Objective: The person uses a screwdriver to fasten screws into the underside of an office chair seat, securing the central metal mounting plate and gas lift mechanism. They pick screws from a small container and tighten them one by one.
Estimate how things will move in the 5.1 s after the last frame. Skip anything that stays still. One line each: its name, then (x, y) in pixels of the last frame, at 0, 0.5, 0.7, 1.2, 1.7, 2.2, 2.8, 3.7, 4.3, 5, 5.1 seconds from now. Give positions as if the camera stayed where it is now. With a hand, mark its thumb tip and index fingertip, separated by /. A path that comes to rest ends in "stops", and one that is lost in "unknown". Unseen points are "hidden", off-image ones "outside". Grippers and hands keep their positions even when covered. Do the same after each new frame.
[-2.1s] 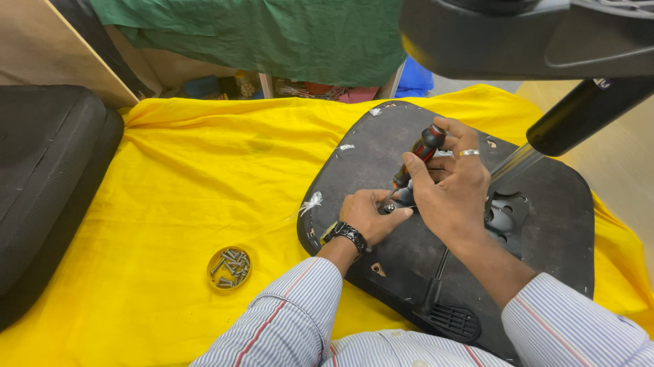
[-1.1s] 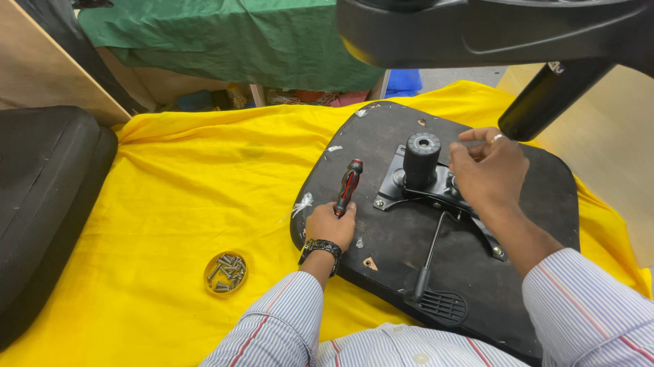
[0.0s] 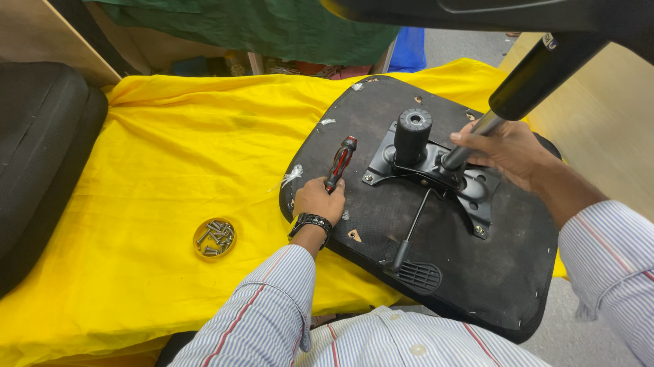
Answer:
red and black screwdriver: (337, 168) (337, 170) (339, 170) (348, 169) (372, 142) (351, 137) (351, 139) (346, 155) (341, 154) stops
black chair seat with gas lift: (429, 187) (428, 190) (425, 188) (417, 185) (420, 180) (419, 178) (417, 180) (422, 185) stops
left hand: (340, 184)/(335, 191) (340, 185)/(336, 198) (341, 185)/(334, 189) (346, 187)/(344, 191) (383, 155)/(380, 168) (368, 148)/(374, 163) (369, 150)/(373, 165) (353, 170)/(350, 183) (349, 167)/(347, 181) stops
right hand: (458, 140)/(463, 140) (448, 118)/(459, 131) (448, 117)/(459, 126) (462, 113)/(473, 126) (472, 108)/(489, 120) (467, 109)/(482, 118) (459, 140)/(475, 146) (400, 150)/(434, 129) (486, 89)/(502, 97) (482, 81)/(491, 104) (482, 81)/(489, 106)

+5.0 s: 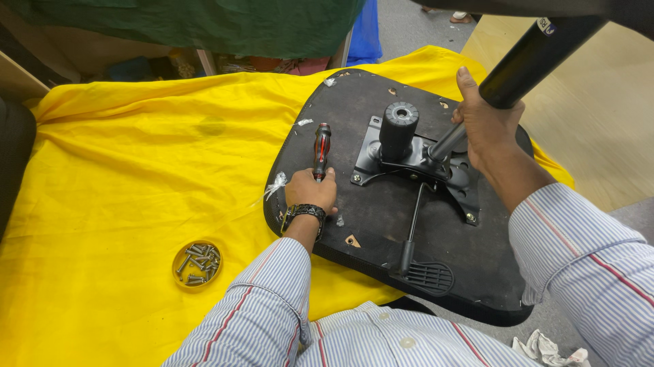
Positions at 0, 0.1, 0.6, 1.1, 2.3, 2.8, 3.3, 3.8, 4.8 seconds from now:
red and black screwdriver: (321, 156) (322, 156) (310, 149) (275, 167) (248, 208) (239, 231) (259, 240) (224, 275) (256, 276)
black chair seat with gas lift: (409, 179) (409, 179) (410, 180) (410, 186) (414, 185) (417, 184) (409, 172) (390, 168) (366, 160)
left hand: (331, 170)/(327, 181) (332, 170)/(326, 179) (319, 167)/(308, 182) (288, 185)/(272, 201) (276, 208)/(275, 219) (272, 253)/(264, 256) (293, 252)/(288, 258) (265, 257)/(260, 261) (307, 269)/(295, 278)
right hand: (461, 71)/(471, 94) (461, 71)/(469, 96) (460, 81)/(471, 93) (459, 87)/(486, 96) (464, 82)/(507, 80) (483, 44)/(476, 63) (480, 4)/(482, 33) (396, 20)/(411, 43) (361, 57)/(365, 50)

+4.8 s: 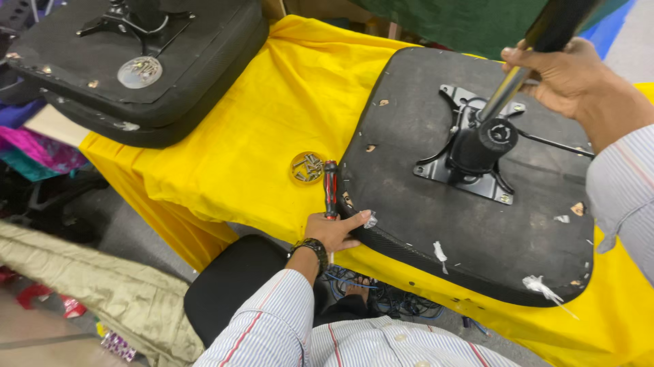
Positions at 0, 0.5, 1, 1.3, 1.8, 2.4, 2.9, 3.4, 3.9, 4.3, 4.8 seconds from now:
red and black screwdriver: (330, 199) (418, 202) (471, 243) (462, 243) (462, 241) (474, 246) (476, 247) (475, 244) (474, 243) (502, 249) (517, 243)
silver screw: hidden hidden hidden hidden hidden (311, 147) (380, 150) (448, 194) (457, 206) (467, 208) (487, 218)
left hand: (367, 213)/(355, 220) (415, 218)/(395, 226) (313, 179)/(311, 172) (304, 183)/(294, 182) (311, 177)/(301, 179) (318, 146)/(312, 144) (384, 151)/(383, 143) (451, 197)/(455, 188) (459, 208)/(462, 200) (468, 211)/(471, 203) (490, 221)/(490, 212)
right hand: (512, 56)/(520, 52) (476, 174)/(489, 174) (475, 216)/(478, 230) (467, 215)/(475, 231) (467, 214)/(474, 229) (475, 216)/(483, 234) (478, 217)/(487, 237) (479, 214)/(486, 233) (478, 213)/(487, 234) (519, 211)/(509, 229) (542, 229)/(553, 236)

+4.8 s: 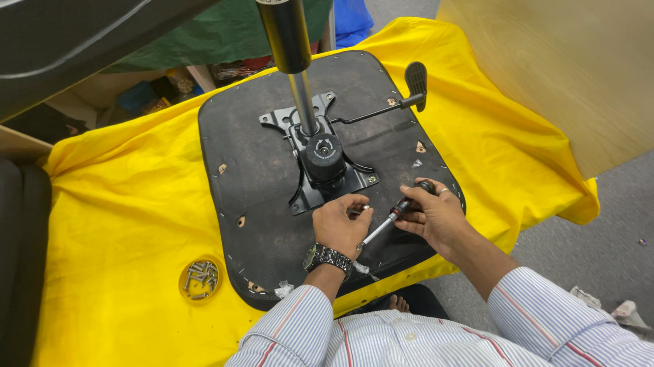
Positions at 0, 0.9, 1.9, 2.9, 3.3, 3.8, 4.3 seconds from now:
red and black screwdriver: (399, 208) (467, 160) (341, 207) (278, 227) (253, 234) (203, 272) (168, 304)
silver screw: (365, 207) (349, 208) (232, 280) (238, 291) (244, 290) (245, 291) (217, 310)
left hand: (369, 209)/(365, 200) (351, 209)/(346, 199) (233, 285)/(225, 277) (241, 293)/(236, 281) (252, 293)/(243, 283) (250, 293)/(242, 286) (250, 299)/(242, 289)
right hand: (405, 189)/(417, 183) (467, 152)/(514, 131) (333, 199)/(364, 160) (268, 222)/(295, 184) (243, 231)/(268, 188) (203, 281)/(190, 236) (174, 319)/(139, 281)

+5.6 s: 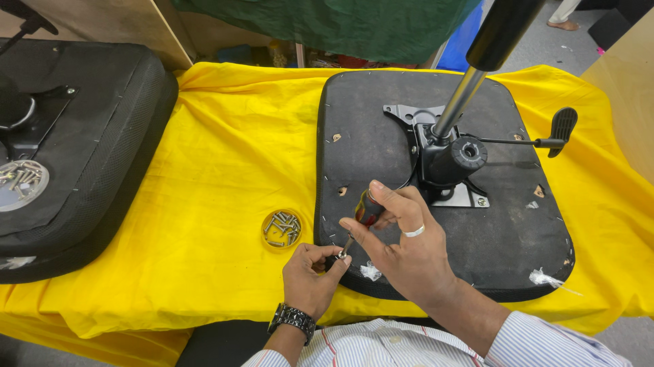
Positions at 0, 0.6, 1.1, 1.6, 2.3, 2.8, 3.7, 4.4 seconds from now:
red and black screwdriver: (365, 214) (359, 209) (352, 208) (354, 214) (358, 213) (353, 223) stops
right hand: (348, 226)/(373, 183) (356, 229)/(371, 185) (348, 230)/(353, 184) (345, 231)/(358, 184) (354, 229)/(366, 187) (346, 236)/(355, 190) (336, 238)/(352, 195) (338, 237)/(350, 196)

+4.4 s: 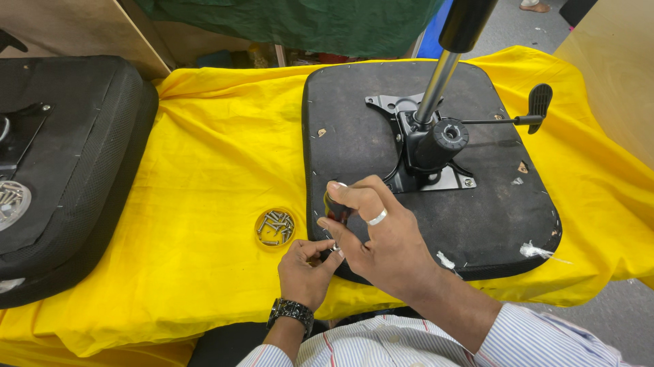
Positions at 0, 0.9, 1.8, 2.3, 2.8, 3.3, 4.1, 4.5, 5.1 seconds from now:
right hand: (325, 226)/(332, 183) (326, 223)/(330, 177) (327, 214)/(342, 167) (338, 215)/(347, 175) (329, 214)/(345, 170) (331, 216)/(341, 172) (325, 223)/(335, 181) (330, 216)/(335, 176) (329, 212)/(329, 175)

